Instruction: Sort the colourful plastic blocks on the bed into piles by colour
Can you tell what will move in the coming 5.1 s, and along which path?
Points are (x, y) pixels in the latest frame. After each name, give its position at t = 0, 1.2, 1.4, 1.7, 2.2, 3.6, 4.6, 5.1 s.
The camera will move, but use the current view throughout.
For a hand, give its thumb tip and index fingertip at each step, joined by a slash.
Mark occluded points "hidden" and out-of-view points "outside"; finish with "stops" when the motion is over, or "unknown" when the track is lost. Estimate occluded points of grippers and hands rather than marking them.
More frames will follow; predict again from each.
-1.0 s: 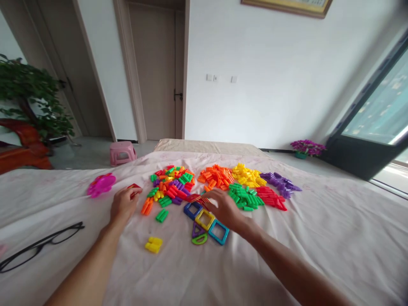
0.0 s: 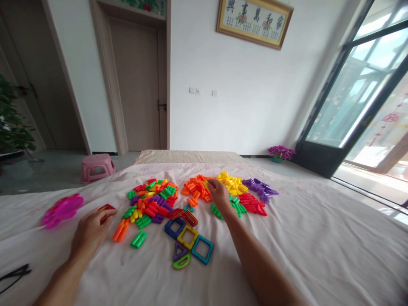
red plastic block: hidden hidden (163, 206) (209, 192) hidden hidden hidden hidden
pile of green blocks: (233, 207) (233, 207) (233, 207) (233, 207) (233, 207) hidden (222, 211) (222, 211)
right hand: (209, 184)/(206, 182) (166, 212)/(167, 212) (167, 209)/(168, 208) (208, 191)/(205, 192) (240, 196)/(237, 192) unknown

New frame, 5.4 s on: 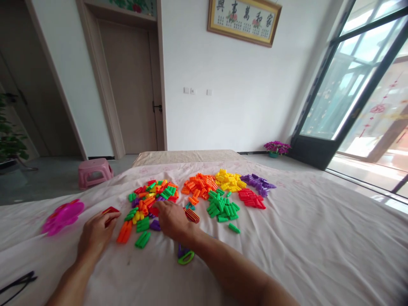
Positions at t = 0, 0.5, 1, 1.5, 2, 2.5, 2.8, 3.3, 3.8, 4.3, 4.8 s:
red plastic block: (154, 211) (238, 185) hidden hidden hidden hidden hidden hidden hidden hidden hidden
red plastic block: hidden (173, 200) (173, 200) (173, 200) (182, 191) (245, 184) hidden hidden hidden hidden hidden
purple plastic block: (155, 225) (155, 225) (155, 225) (155, 225) (155, 225) (155, 225) (155, 225) (155, 225) (153, 221) (241, 180) hidden
right hand: (162, 215)/(156, 209) (242, 185)/(241, 181) (236, 188)/(231, 182) (175, 200)/(175, 199) (186, 192)/(185, 189) (249, 184)/(249, 183) (257, 191)/(255, 189) (204, 194)/(200, 194) (155, 226)/(157, 224) (239, 180)/(239, 184) (248, 182)/(245, 178)

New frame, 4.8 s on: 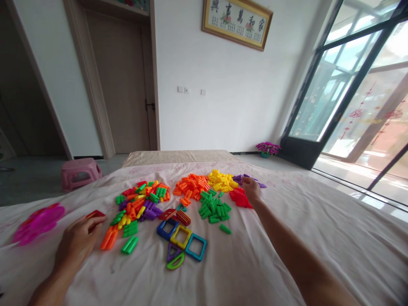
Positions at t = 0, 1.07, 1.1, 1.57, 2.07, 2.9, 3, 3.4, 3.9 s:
purple plastic block: (156, 210) (164, 199) (168, 196) (232, 176) hidden hidden hidden hidden hidden
right hand: (239, 182)/(237, 178) (162, 203)/(163, 203) (165, 201)/(165, 201) (228, 177)/(228, 178) (243, 185)/(240, 182) (212, 194)/(213, 200) (213, 194)/(212, 200) (220, 191)/(219, 190) (192, 198)/(187, 196)

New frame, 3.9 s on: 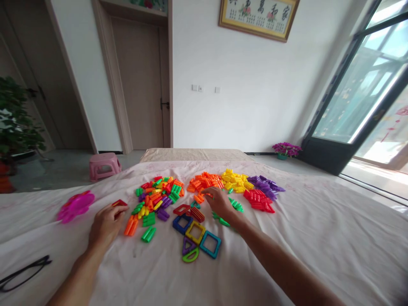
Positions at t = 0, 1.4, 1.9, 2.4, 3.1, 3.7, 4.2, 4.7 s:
purple plastic block: hidden (180, 198) (229, 190) (265, 183) hidden hidden hidden hidden
purple plastic block: (163, 214) (163, 214) (163, 214) (163, 214) (159, 216) (231, 188) hidden hidden
yellow plastic block: hidden (147, 208) (151, 224) (151, 224) (151, 224) (151, 224) (151, 224) hidden
left hand: (123, 211)/(127, 209) (149, 212)/(149, 207) (127, 206)/(126, 197) unknown
right hand: (207, 196)/(201, 194) (179, 202)/(182, 201) unknown

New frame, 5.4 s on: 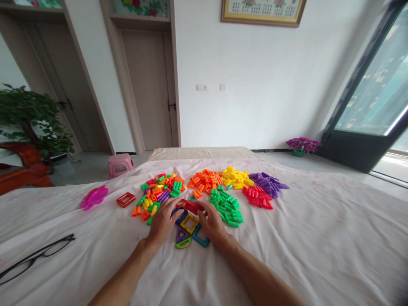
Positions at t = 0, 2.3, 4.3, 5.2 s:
red square magnetic tile: (184, 204) hidden (124, 214) (124, 214)
stack of red and yellow tiles: (195, 207) hidden hidden (127, 195)
left hand: (180, 208)/(182, 198) (145, 187)/(143, 188) unknown
right hand: (199, 211)/(196, 203) (197, 214)/(191, 213) (192, 209)/(193, 216) (191, 209)/(192, 216)

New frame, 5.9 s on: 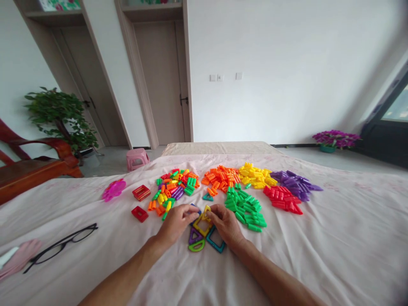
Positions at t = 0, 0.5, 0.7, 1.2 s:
yellow semicircle magnetic tile: (207, 213) (182, 218) (171, 235) (171, 235)
left hand: (198, 214)/(199, 211) (180, 220)/(180, 222) (170, 221)/(173, 222) (212, 264)/(215, 224)
right hand: (207, 212)/(206, 215) (209, 212)/(205, 211) (205, 215)/(200, 214) (218, 205)/(210, 201)

